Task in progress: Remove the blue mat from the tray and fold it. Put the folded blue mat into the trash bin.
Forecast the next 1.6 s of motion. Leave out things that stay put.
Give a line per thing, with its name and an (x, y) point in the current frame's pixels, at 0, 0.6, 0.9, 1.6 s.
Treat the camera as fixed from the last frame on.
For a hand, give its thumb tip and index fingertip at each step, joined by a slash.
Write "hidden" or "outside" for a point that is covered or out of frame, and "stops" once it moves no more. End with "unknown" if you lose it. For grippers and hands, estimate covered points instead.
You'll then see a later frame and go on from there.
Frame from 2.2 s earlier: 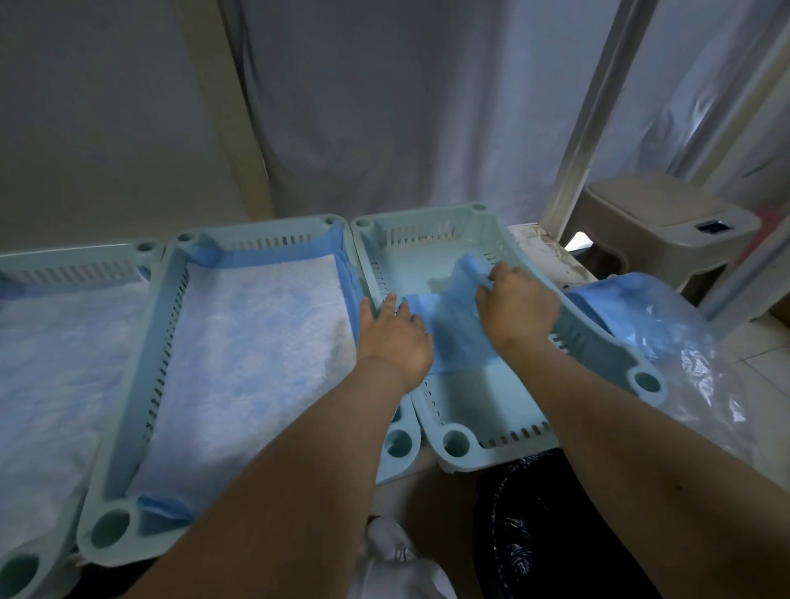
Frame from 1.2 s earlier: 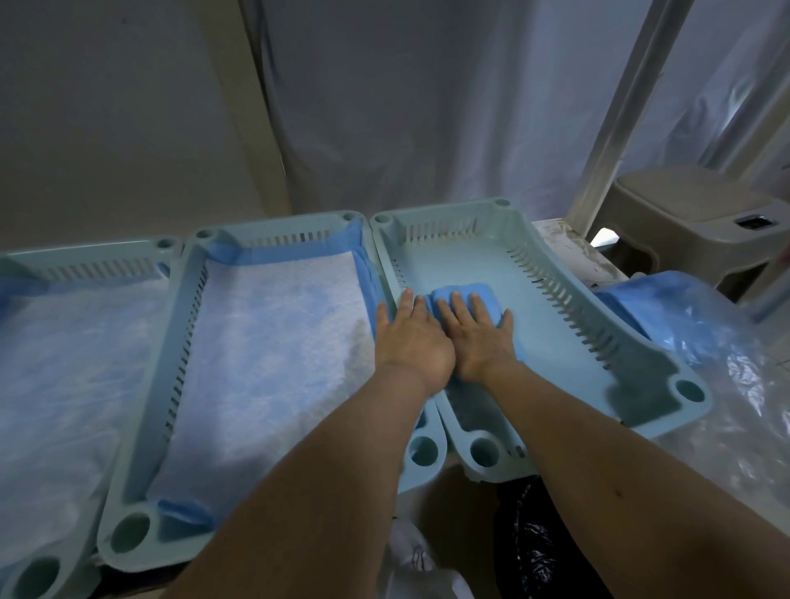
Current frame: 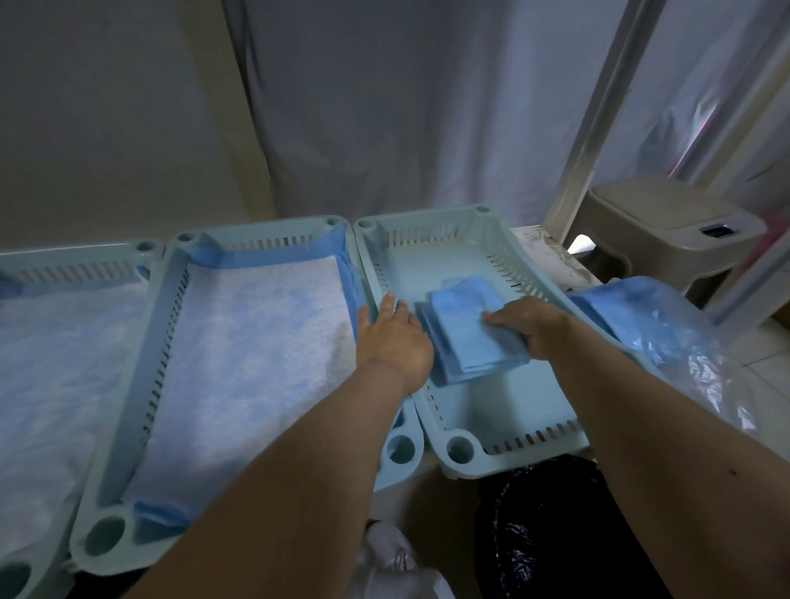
small folded blue mat: (472, 329) (469, 321) (462, 331) (487, 349)
left hand: (421, 331)/(412, 303) (416, 324)/(401, 296) (412, 328)/(403, 301) (334, 424)/(328, 416)
right hand: (473, 316)/(495, 320) (451, 347)/(458, 318) (457, 329)/(463, 321) (371, 381)/(397, 378)

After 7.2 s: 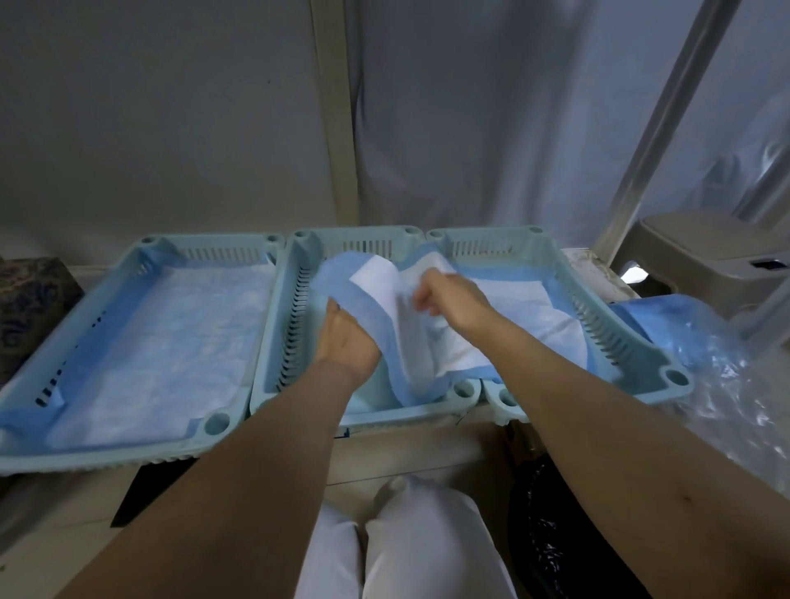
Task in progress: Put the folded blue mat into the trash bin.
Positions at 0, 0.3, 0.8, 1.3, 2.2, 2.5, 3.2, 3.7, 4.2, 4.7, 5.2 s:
blue mat with white padded side: (459, 333) (469, 321) (484, 315) (464, 324) (474, 324) (488, 321) (485, 327) (456, 310) (454, 317) (467, 317) (472, 316)
left hand: (358, 339)/(335, 308) (396, 331)/(406, 320) (358, 278)/(394, 284) (352, 219)/(356, 203) (413, 287)/(389, 315) (434, 319)/(420, 317) (470, 275)/(473, 281) (516, 294)/(517, 303) (478, 285)/(489, 292) (467, 282)/(479, 284) (466, 284)/(477, 289)
right hand: (417, 276)/(411, 303) (403, 303)/(413, 311) (418, 283)/(430, 292) (368, 293)/(368, 307) (407, 311)/(397, 318) (443, 317)/(428, 310) (580, 370)/(597, 382) (527, 287)/(530, 275) (511, 305)/(496, 280) (513, 331)/(517, 315) (528, 304)/(513, 290)

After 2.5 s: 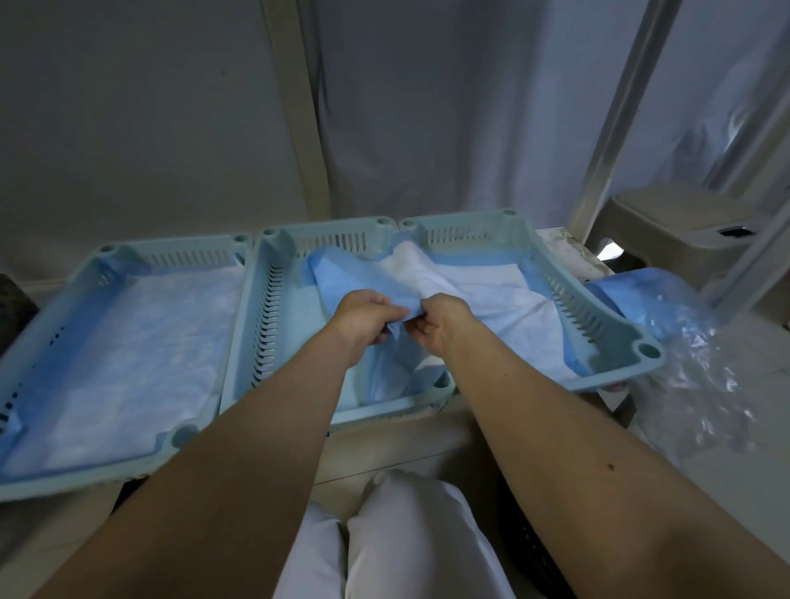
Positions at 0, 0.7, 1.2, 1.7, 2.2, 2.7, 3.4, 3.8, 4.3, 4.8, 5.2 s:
blue mat with white padded side: (463, 309) (460, 315) (429, 300) (427, 307) (440, 306) (445, 305) (443, 303) (447, 302) (445, 285) (464, 251) (474, 261)
left hand: (407, 311)/(393, 310) (442, 263)/(444, 269) (488, 279)/(489, 289) (450, 272)/(460, 280) (438, 271)/(450, 272) (437, 273)/(448, 277) (461, 274)/(476, 279) (464, 277)/(485, 276) (406, 322)/(396, 310) (325, 260)/(328, 254) (329, 246)/(334, 263)
right hand: (417, 307)/(403, 301) (558, 351)/(574, 361) (499, 272)/(502, 260) (484, 291)/(467, 267) (487, 317)/(491, 301) (500, 289)/(484, 276) (474, 267)/(481, 267) (466, 268)/(462, 263) (481, 200)/(497, 203) (532, 137)/(537, 144) (561, 151)/(565, 159)

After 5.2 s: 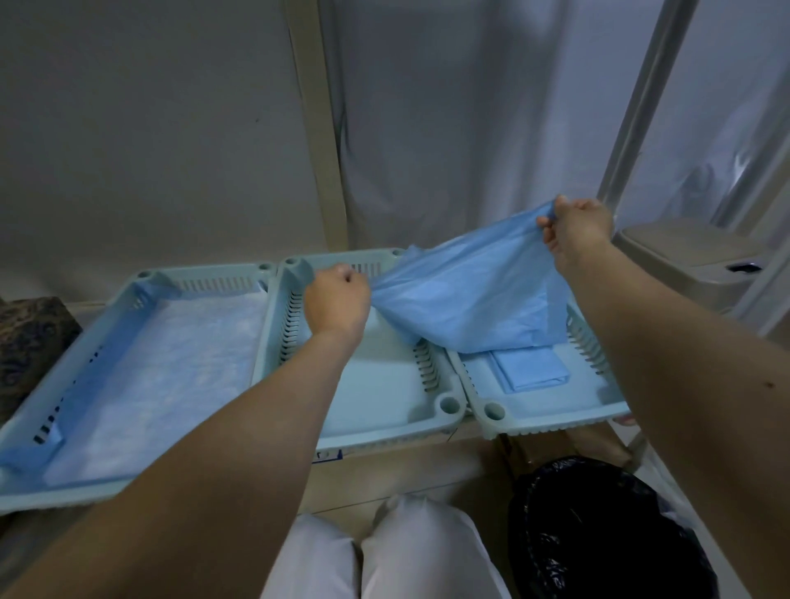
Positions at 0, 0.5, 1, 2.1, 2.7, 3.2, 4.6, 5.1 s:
blue mat with white padded side: (481, 294) (483, 336) (482, 359) (511, 358) (513, 359) (505, 355) (419, 328) (426, 331)
left hand: (348, 278)/(353, 294) (447, 362)/(446, 392) (475, 278)/(462, 265) (445, 295)/(424, 279) (467, 295)/(450, 285) (469, 282)/(466, 279) unknown
right hand: (562, 195)/(566, 203) (555, 281)/(561, 282) (543, 336)/(545, 333) (615, 375)/(610, 380) (603, 380)/(602, 386) (595, 369)/(604, 373) (463, 366)/(487, 375) (577, 302)/(581, 289)

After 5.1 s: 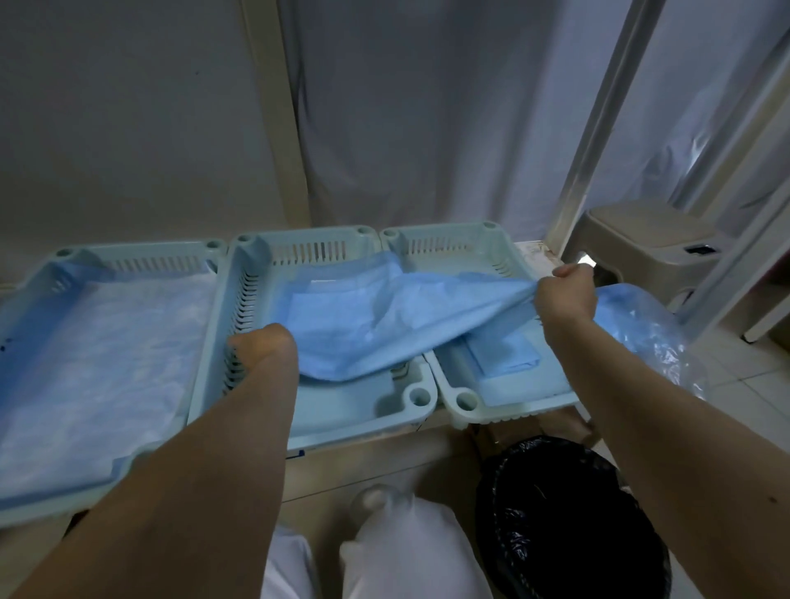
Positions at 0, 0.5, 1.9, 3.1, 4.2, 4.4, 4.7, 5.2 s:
blue mat with white padded side: (395, 316) (391, 326) (391, 325) (387, 302) (380, 232) (377, 236) (382, 206) (383, 248)
right hand: (552, 285)/(557, 272) (519, 318)/(526, 309) (506, 314)/(511, 309) (530, 271)/(527, 274) (570, 133)/(576, 156) (563, 138)/(564, 145) (562, 98)/(556, 111) (536, 208)/(531, 214)

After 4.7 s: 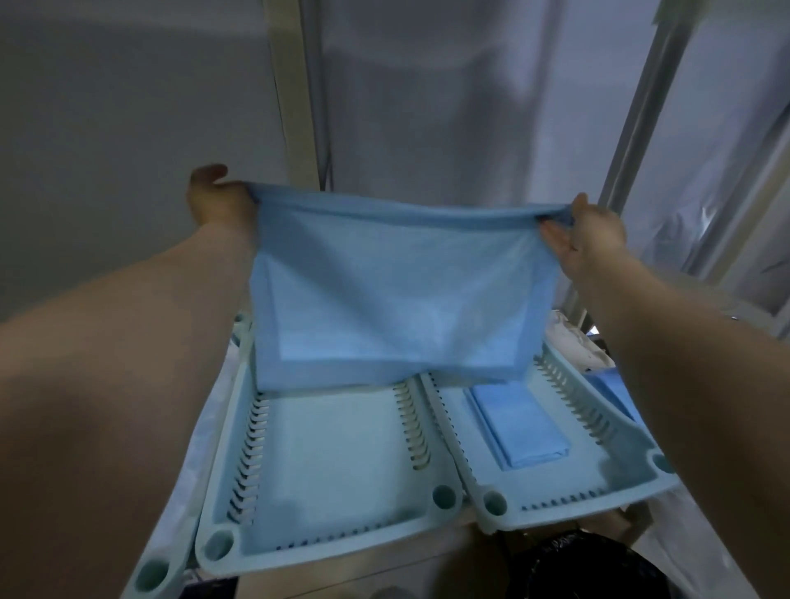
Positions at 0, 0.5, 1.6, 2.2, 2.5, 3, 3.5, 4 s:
blue mat with white padded side: (405, 291) (405, 331) (417, 422) (409, 435) (410, 435) (406, 428) (407, 420) (408, 430)
left hand: (245, 197)/(232, 166) (244, 302)/(239, 288) (293, 421)/(291, 416) (315, 367)/(313, 358) (310, 369)/(310, 364) (309, 355)/(307, 354) (287, 343)/(289, 332) (295, 364)/(291, 343)
right hand: (575, 196)/(569, 204) (556, 293)/(551, 298) (545, 387)/(546, 392) (463, 360)/(461, 348) (464, 361)/(470, 358) (477, 351)/(473, 337) (480, 325)/(480, 313) (487, 328)/(498, 324)

